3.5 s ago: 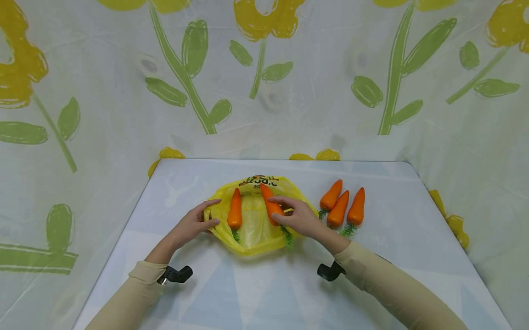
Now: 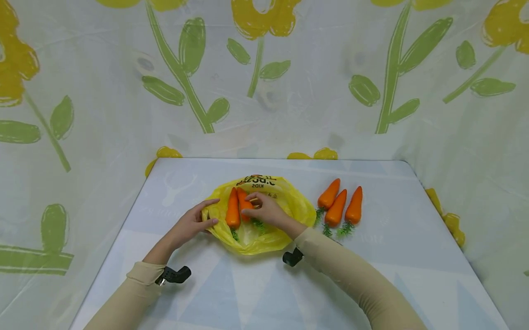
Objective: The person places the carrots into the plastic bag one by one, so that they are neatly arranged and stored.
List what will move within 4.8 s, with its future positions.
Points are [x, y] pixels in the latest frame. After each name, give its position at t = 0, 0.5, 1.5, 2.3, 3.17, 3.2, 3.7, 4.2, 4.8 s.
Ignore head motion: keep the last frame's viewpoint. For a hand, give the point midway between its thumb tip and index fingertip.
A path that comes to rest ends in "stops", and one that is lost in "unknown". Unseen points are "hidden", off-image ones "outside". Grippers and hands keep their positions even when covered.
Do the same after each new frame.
right hand: [241, 207] [240, 211] [243, 212] [254, 208] [269, 205] [269, 205] [280, 201] [292, 198] [304, 199]

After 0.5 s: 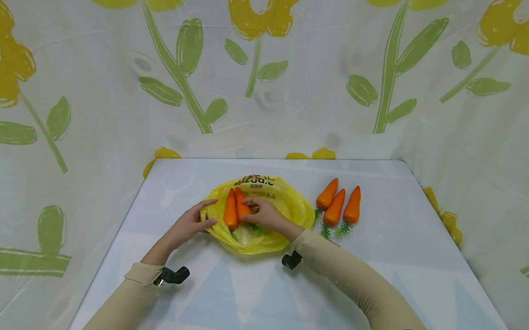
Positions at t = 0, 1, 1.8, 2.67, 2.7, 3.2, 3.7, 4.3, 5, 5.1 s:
right hand: [238, 211] [241, 213] [253, 208] [267, 205] [268, 205] [278, 201] [291, 198] [302, 199] [319, 200] [321, 200]

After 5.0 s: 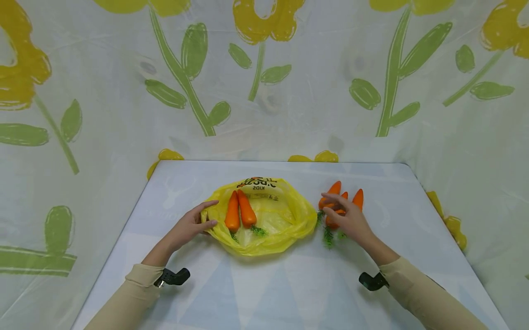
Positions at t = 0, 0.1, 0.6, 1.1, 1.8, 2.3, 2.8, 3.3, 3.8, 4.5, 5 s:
right hand: [321, 203] [324, 203] [335, 205] [347, 205] [356, 207] [354, 210] [348, 212] [351, 216] [352, 217] [351, 216] [351, 211]

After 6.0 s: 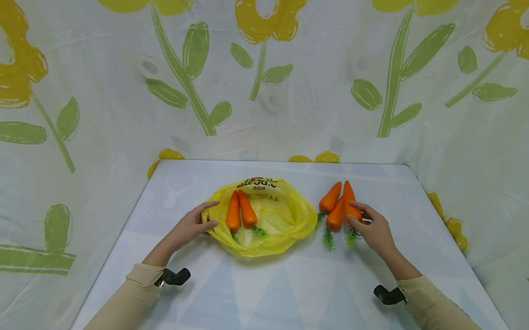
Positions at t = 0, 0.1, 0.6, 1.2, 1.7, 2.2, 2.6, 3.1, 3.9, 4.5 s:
orange carrot with green leaves: [351, 204] [350, 204] [346, 204] [341, 203] [336, 202] [332, 203] [327, 203] [318, 202] [302, 207] [292, 208]
right hand: [349, 210] [348, 210] [344, 210] [340, 210] [336, 210] [332, 210] [327, 210] [319, 211] [303, 216] [292, 218]

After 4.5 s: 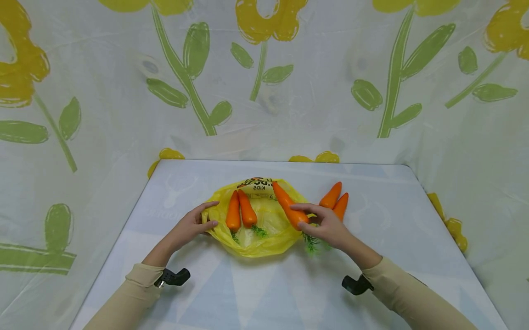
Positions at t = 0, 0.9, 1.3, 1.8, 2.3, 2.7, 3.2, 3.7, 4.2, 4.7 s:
orange carrot with green leaves: [292, 208] [270, 208] [264, 205] [262, 204] [262, 202] [258, 204] [256, 208] stops
right hand: [292, 218] [268, 215] [261, 209] [258, 207] [258, 205] [253, 210] [253, 216] [251, 218] [252, 218] [256, 216]

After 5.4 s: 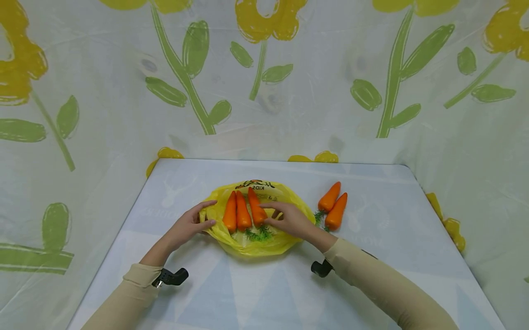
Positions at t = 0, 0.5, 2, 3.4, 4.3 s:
right hand: [260, 215] [269, 212] [298, 204] [327, 206] [331, 212]

